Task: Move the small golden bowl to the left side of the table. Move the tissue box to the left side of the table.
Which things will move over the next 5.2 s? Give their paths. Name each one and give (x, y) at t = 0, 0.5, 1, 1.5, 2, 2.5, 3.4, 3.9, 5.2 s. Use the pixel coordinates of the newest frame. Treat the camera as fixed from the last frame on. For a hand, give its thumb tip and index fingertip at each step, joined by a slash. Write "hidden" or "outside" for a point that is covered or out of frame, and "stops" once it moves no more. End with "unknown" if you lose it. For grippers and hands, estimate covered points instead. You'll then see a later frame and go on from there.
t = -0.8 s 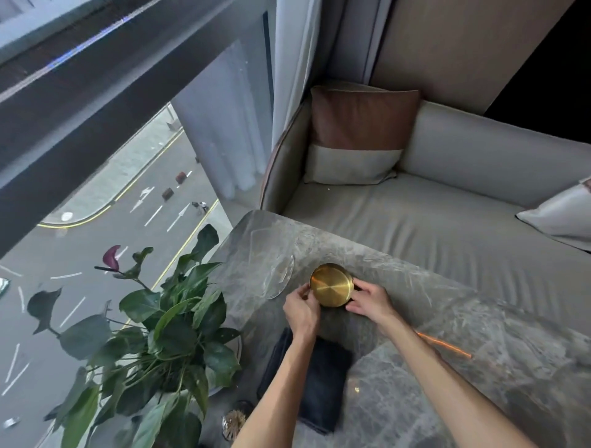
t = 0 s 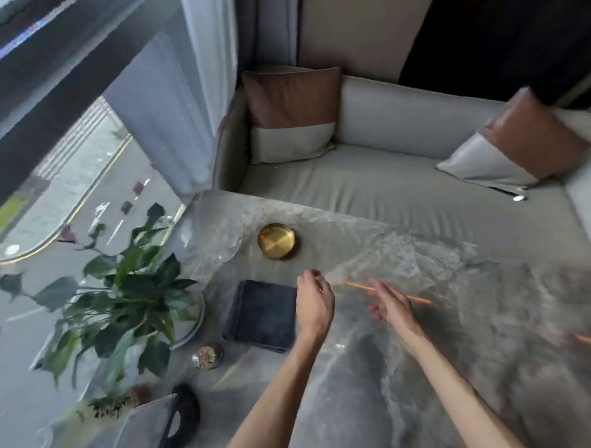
left hand: (321, 278)/(321, 277) outside outside outside outside outside outside outside outside
right hand: (376, 286)/(368, 282) outside outside outside outside outside outside outside outside

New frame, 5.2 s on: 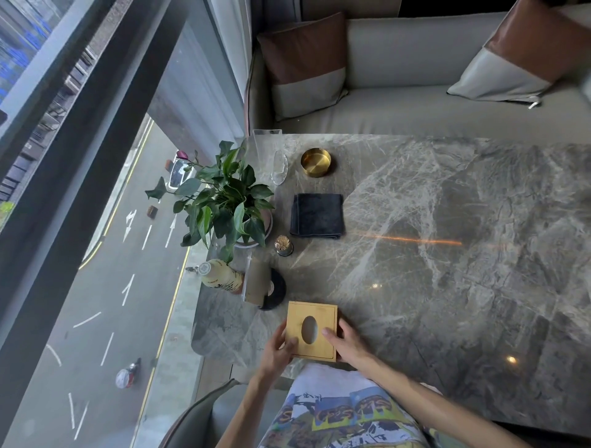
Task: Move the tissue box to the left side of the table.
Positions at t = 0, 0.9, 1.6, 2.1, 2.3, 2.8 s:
left hand: (302, 338)/(290, 323) (296, 342)/(293, 321) (302, 341)/(292, 322) (296, 341)/(290, 323) (294, 341)/(288, 322) (307, 338)/(284, 307)

